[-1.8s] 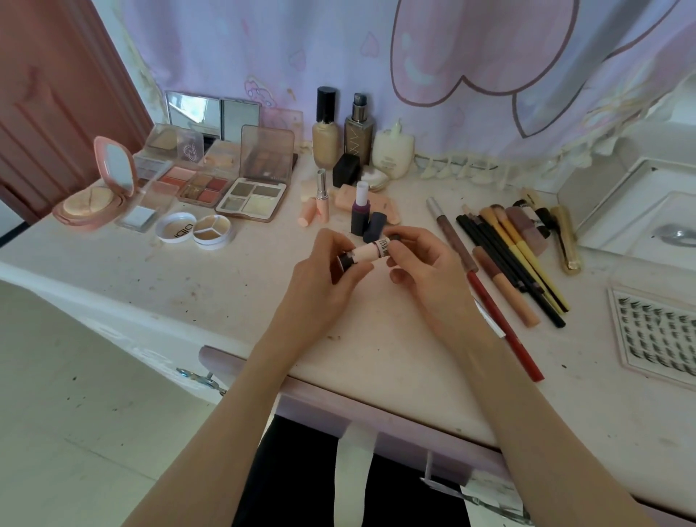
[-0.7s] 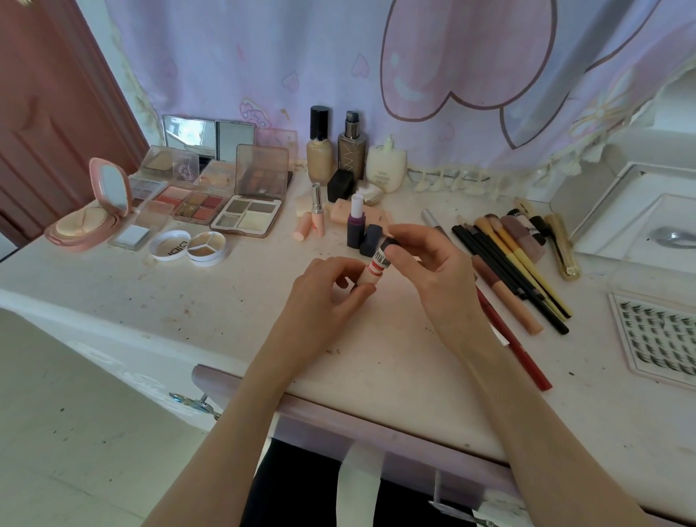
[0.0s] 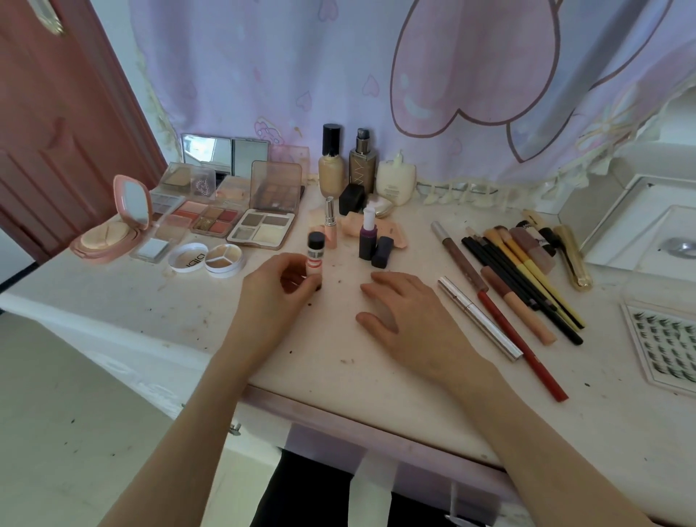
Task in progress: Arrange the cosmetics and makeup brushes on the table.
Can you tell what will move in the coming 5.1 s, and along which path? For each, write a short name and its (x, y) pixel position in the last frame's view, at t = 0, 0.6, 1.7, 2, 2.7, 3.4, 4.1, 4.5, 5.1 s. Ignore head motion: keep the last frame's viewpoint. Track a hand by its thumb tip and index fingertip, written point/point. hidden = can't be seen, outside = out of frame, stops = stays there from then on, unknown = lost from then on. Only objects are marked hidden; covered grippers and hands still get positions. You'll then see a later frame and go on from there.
small white tube with black cap: (314, 261) (282, 241) stops
slim peach tube with brown cap: (519, 305) (519, 305) (500, 281) (446, 259) (374, 293) (377, 295) (378, 302) (376, 297) (370, 294)
left hand: (319, 273)/(315, 263) (289, 257)/(280, 242) (394, 304)/(398, 271) (375, 282)/(387, 256) (351, 274)/(362, 263) (354, 269)/(361, 271) (356, 275)/(367, 262) (348, 274)/(354, 252) (344, 271)/(348, 258)
right hand: (358, 309)/(360, 277) (351, 320)/(352, 272) (513, 286)/(521, 297) (441, 261)/(450, 266) (359, 296)/(358, 304) (354, 296)/(376, 307) (355, 303)/(371, 314) (359, 303)/(376, 313) (368, 303)/(366, 305)

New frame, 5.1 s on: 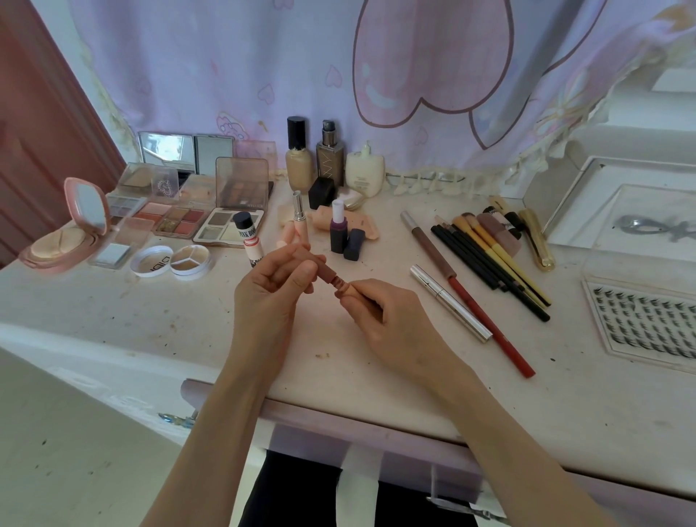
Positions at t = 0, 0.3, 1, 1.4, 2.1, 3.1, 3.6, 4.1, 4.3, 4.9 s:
slim peach tube with brown cap: (341, 287) (348, 269) (290, 224) (275, 229) (270, 230) (270, 258) (274, 226) stops
slim silver tube: (450, 303) (450, 303) (450, 303) (450, 303) (450, 303) (450, 303) (450, 303) (450, 303) (450, 303) (436, 290)
left hand: (313, 264)/(317, 252) (299, 253)/(311, 244) (292, 305)/(289, 262) (290, 306)/(289, 264) (289, 304)/(288, 263) (262, 248)/(230, 215) (254, 300)/(241, 272) (261, 299)/(240, 259) (261, 298)/(240, 258) (378, 316)/(382, 276)
right hand: (341, 296)/(340, 298) (348, 282)/(339, 279) (280, 233)/(285, 250) (270, 239)/(275, 253) (293, 250)/(294, 238) (283, 261)/(279, 257) (277, 248)/(279, 263) (275, 255)/(274, 248) (279, 259)/(279, 245) (421, 291)/(436, 272)

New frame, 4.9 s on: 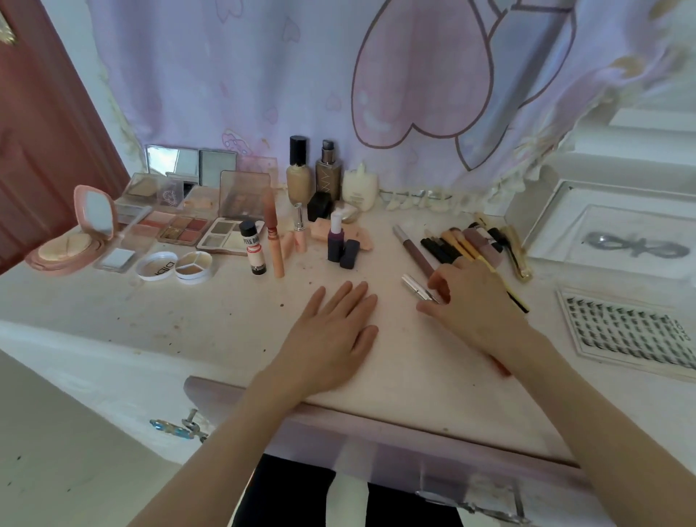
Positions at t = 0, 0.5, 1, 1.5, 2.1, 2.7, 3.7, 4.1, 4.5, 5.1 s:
slim silver tube: (426, 297) (397, 285) (384, 288) (391, 284) (392, 280) (388, 279) (386, 277) (400, 276) (403, 268) (403, 268)
left hand: (373, 320)/(376, 283) (365, 274)/(374, 262) (361, 270)/(362, 286) (369, 280)/(378, 260) (366, 278)/(364, 270) (364, 273)/(358, 264) (328, 257)/(344, 258) (354, 293)/(354, 274) (357, 294)/(357, 265) (358, 295)/(357, 260)
right hand: (412, 297)/(426, 281) (387, 291)/(389, 286) (373, 295)/(370, 292) (372, 298)/(380, 298) (374, 294)/(371, 289) (374, 297)/(372, 294) (373, 295)/(375, 290) (384, 276)/(400, 288) (388, 259)/(411, 261) (420, 252)/(431, 253)

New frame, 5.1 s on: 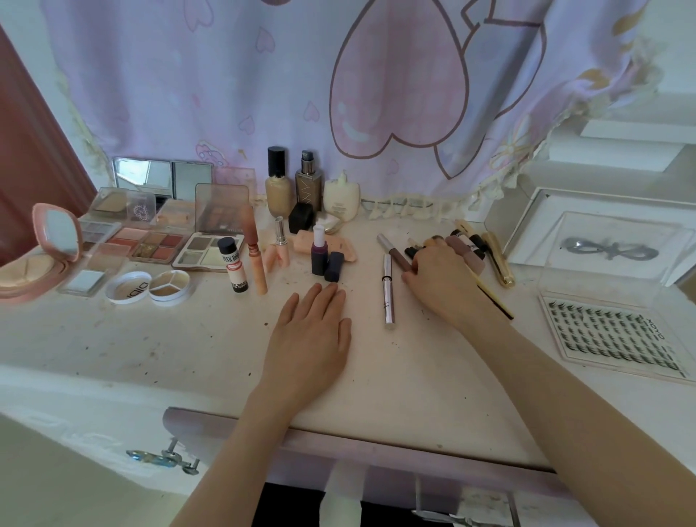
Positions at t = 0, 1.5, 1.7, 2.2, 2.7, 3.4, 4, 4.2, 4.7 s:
brown lip gloss with silver cap: (401, 261) (334, 280) (339, 283) (343, 282) (345, 281) (337, 280) (344, 265) (335, 251) (277, 242)
left hand: (343, 309)/(341, 273) (316, 266)/(321, 230) (318, 257)/(323, 242) (328, 251)/(324, 236) (320, 250)/(335, 228) (313, 240)/(325, 230) (288, 288)/(300, 277) (265, 331)/(254, 302) (269, 328)/(238, 287)
right hand: (403, 262)/(414, 262) (346, 288)/(324, 321) (350, 287)/(324, 321) (352, 286)/(335, 321) (355, 287)/(336, 322) (349, 292)/(332, 323) (352, 287)/(329, 285) (334, 276)/(324, 267) (275, 261)/(270, 259)

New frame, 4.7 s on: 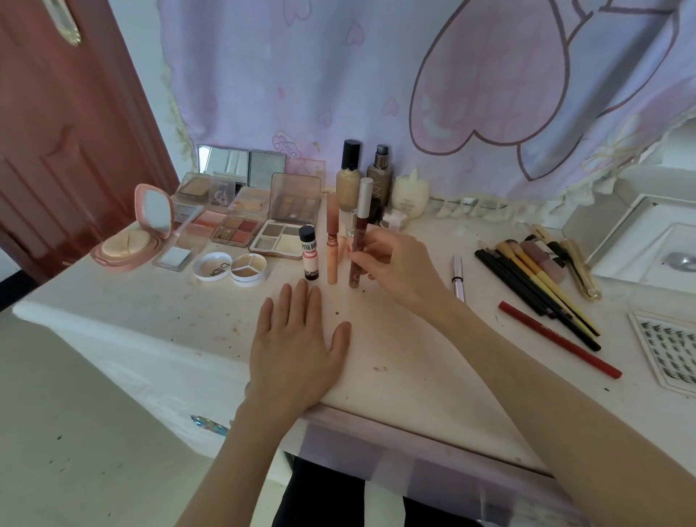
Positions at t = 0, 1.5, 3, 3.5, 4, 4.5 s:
red eyeliner pen: (560, 340) (560, 340) (483, 327) (481, 331) (515, 331) (551, 342)
left hand: (342, 317)/(311, 275) (340, 323)/(336, 303) (434, 312)/(451, 310) (437, 312)/(441, 314) (485, 302)/(469, 316) (503, 308)/(512, 313)
right hand: (351, 253)/(347, 250) (401, 278)/(401, 270) (449, 323)/(440, 322) (451, 323)/(438, 320) (483, 319)/(471, 312) (520, 342)/(524, 335)

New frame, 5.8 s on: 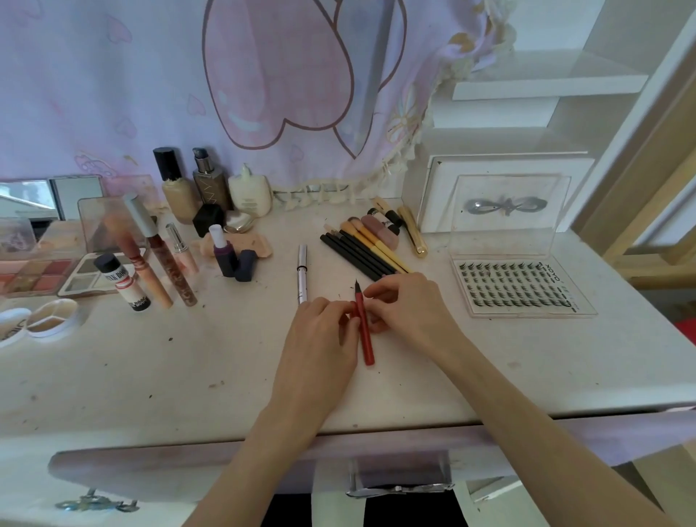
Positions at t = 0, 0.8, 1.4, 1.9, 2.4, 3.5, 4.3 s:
chunky dusty pink lip tint: (380, 233) (378, 230) (376, 224) (316, 272) (271, 306) (244, 296) (266, 305)
left hand: (355, 313)/(357, 301) (276, 310)/(274, 280) (282, 302)/(278, 266) (282, 297)/(265, 252) (247, 303)/(248, 312) (244, 315)/(244, 314) (264, 323)/(257, 316)
right hand: (365, 299)/(360, 293) (371, 213)/(392, 236) (373, 216)/(395, 235) (324, 261)/(318, 275) (269, 271)/(271, 304) (237, 285)/(239, 278) (247, 276)/(274, 289)

